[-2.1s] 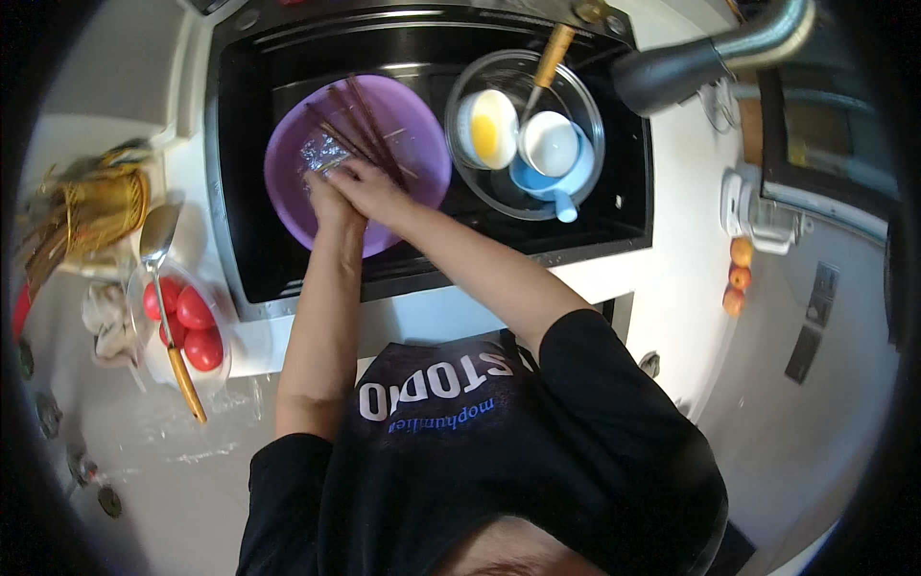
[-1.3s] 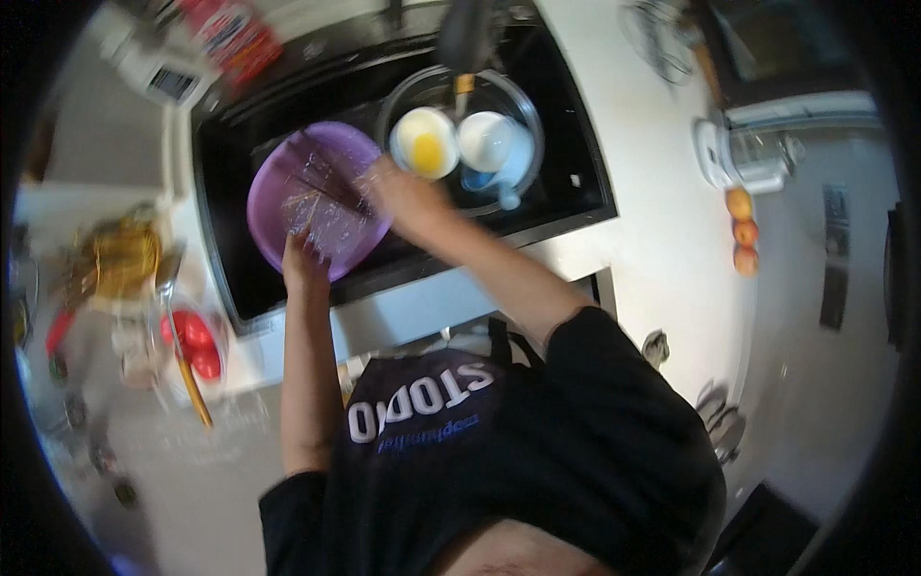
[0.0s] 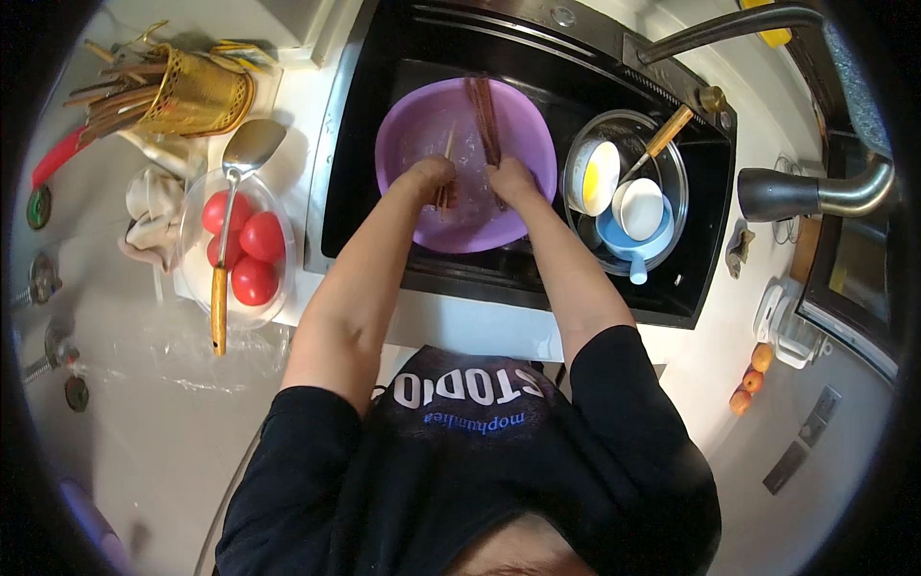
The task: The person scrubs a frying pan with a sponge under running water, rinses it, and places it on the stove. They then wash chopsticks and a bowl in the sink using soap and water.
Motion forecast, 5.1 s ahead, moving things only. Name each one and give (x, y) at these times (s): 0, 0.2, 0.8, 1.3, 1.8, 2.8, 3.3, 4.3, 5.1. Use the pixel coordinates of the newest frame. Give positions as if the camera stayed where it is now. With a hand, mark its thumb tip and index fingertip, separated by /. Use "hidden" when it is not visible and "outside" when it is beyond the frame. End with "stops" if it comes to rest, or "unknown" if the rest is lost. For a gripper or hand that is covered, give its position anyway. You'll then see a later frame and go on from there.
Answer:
bundle of dark brown chopsticks: (488, 132) (494, 128) (485, 149) (485, 149) (485, 149) (485, 149) (485, 149) (426, 135) (439, 169)
pair of light bamboo chopsticks: (448, 161) (446, 180) (422, 255) (343, 470) (338, 462) hidden hidden hidden hidden
left hand: (456, 179)/(456, 183) (457, 185)/(461, 190) (426, 314)/(430, 311) (359, 475)/(364, 475) (344, 470)/(350, 469) (327, 432)/(331, 417) (398, 181)/(425, 181) (413, 113)/(434, 115) (378, 133)/(414, 126)
right hand: (483, 167)/(495, 162) (477, 155)/(489, 155) (497, 163)/(492, 148) (505, 222)/(499, 209) (449, 317)/(452, 286) (539, 264)/(534, 251) (503, 112)/(500, 123) (434, 119)/(425, 117) (458, 125)/(447, 129)

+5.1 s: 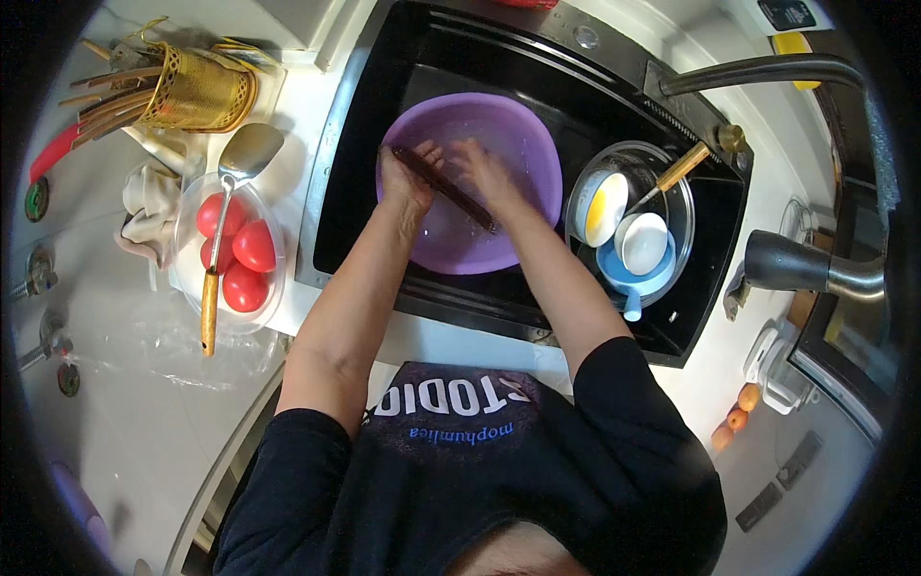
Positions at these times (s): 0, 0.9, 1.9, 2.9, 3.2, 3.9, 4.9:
bundle of dark brown chopsticks: (443, 187) (445, 158) (419, 136) (440, 146) (444, 146) (425, 148) (499, 275)
left hand: (386, 141)/(424, 136) (452, 94)/(464, 112) (464, 161)/(462, 173) (484, 173)/(482, 185) (488, 172)/(487, 184) (472, 166)/(479, 188) (461, 176)/(513, 145)
right hand: (469, 141)/(457, 143) (464, 215)/(479, 243) outside unknown

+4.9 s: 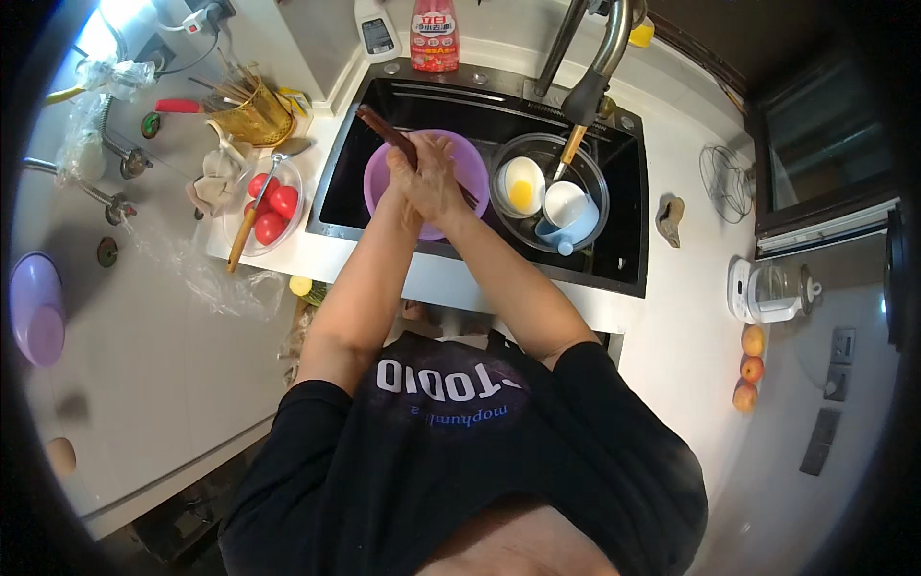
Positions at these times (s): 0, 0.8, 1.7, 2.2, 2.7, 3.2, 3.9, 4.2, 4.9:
bundle of dark brown chopsticks: (414, 153) (391, 127) (416, 103) (424, 96) (421, 106) (426, 117) (445, 142) (412, 123) (449, 128)
left hand: (404, 141)/(433, 128) (384, 120)/(416, 114) (449, 129)/(463, 131) (419, 127)/(447, 108) (413, 125)/(449, 114) (450, 137)/(463, 141) (400, 140)/(435, 165) (398, 125)/(436, 116) (433, 125)/(462, 113)
right hand: (408, 143)/(414, 141) (391, 132)/(410, 113) (494, 111)/(470, 117) (439, 104)/(444, 97) (418, 145)/(437, 122) (444, 161)/(441, 135) (467, 147)/(457, 137) (402, 136)/(417, 129) (447, 111)/(448, 113)

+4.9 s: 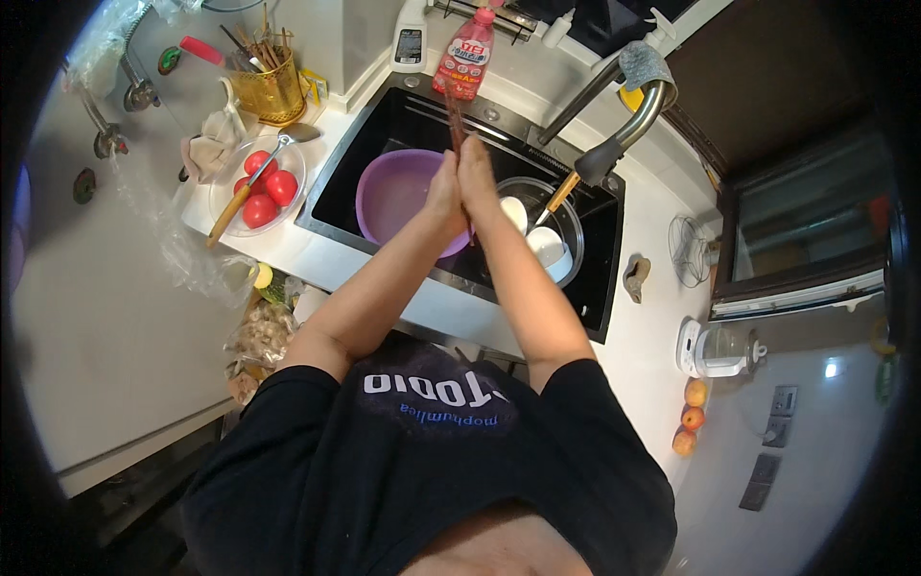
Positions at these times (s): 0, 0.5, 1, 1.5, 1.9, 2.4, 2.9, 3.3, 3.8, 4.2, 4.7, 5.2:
bundle of dark brown chopsticks: (460, 156) (455, 182) (446, 134) (423, 136) (431, 134) (460, 163) (462, 193) (423, 153) (452, 176) (460, 165) (467, 125) (440, 129)
left hand: (448, 148)/(476, 144) (447, 148)/(459, 151) (473, 153)/(482, 166) (433, 149)/(455, 144) (436, 150)/(461, 151) (475, 174)/(484, 180) (452, 173)/(468, 204) (433, 150)/(461, 150) (445, 157)/(467, 164) (454, 143)/(475, 148) (450, 141)/(480, 131) (438, 137)/(467, 129)
right hand: (466, 139)/(461, 140) (454, 164)/(448, 147) (506, 162)/(467, 158) (461, 145)/(452, 145) (456, 160)/(462, 148) (459, 187)/(466, 160) (482, 192)/(474, 169) (431, 164)/(449, 146) (444, 156)/(445, 158) (464, 138)/(462, 138) (475, 130)/(489, 112) (462, 133)/(474, 120)

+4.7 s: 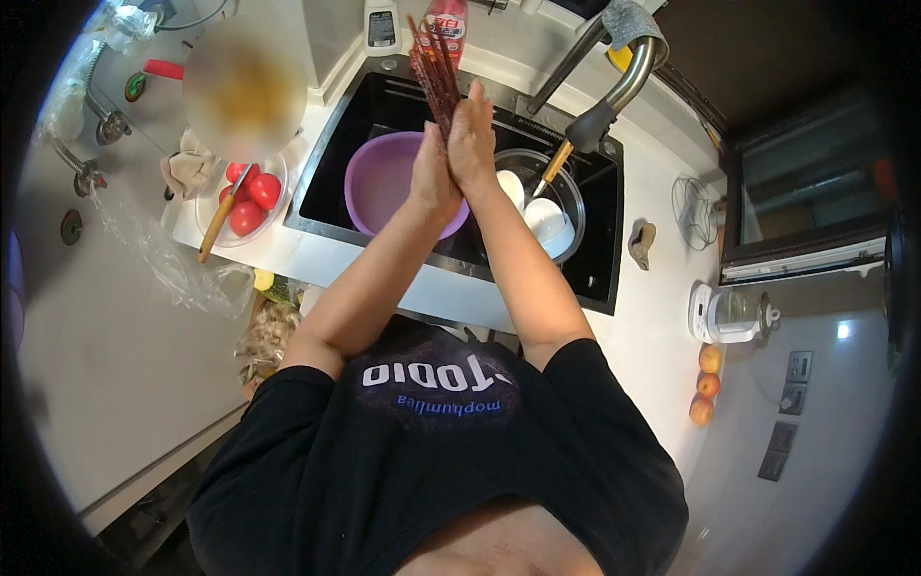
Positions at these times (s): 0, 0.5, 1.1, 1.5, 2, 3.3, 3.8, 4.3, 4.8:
bundle of dark brown chopsticks: (445, 104) (418, 110) (425, 118) (412, 132) (397, 144) (390, 88) (495, 95) (509, 108) (380, 99)
left hand: (429, 122)/(461, 108) (416, 119)/(447, 107) (402, 115)/(442, 109) (422, 126)/(432, 126) (397, 115)/(400, 108) (399, 124)/(424, 110) (456, 133)/(457, 105) (397, 135)/(425, 127) (399, 134)/(431, 123)
right hand: (453, 108)/(467, 86) (442, 112)/(454, 97) (428, 128)/(440, 111) (437, 141)/(442, 109) (499, 152)/(488, 152) (427, 119)/(436, 103) (454, 111)/(433, 106) (466, 109)/(447, 122) (389, 150)/(412, 131)

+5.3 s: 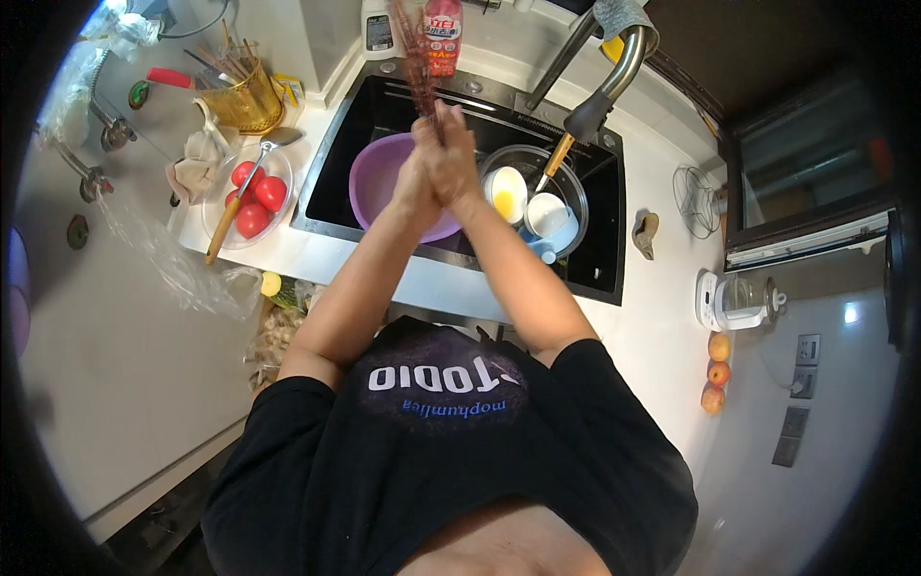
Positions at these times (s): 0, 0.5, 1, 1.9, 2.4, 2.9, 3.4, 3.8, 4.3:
bundle of dark brown chopsticks: (423, 89) (454, 96) (470, 93) (467, 144) (456, 133) (447, 166) (442, 149) (454, 153) (414, 159)
left hand: (434, 128)/(462, 119) (438, 132)/(469, 129) (416, 122)/(447, 123) (458, 149)/(479, 149) (444, 132)/(451, 121) (433, 155)/(417, 111) (437, 152)/(427, 153) (462, 172)/(460, 170) (390, 130)/(427, 110)
right hand: (413, 129)/(429, 112) (442, 109)/(436, 120) (436, 124)/(441, 129) (462, 130)/(463, 140) (451, 131)/(437, 134) (459, 189)/(467, 191) (512, 140)/(516, 134) (443, 135)/(443, 134) (366, 143)/(398, 103)

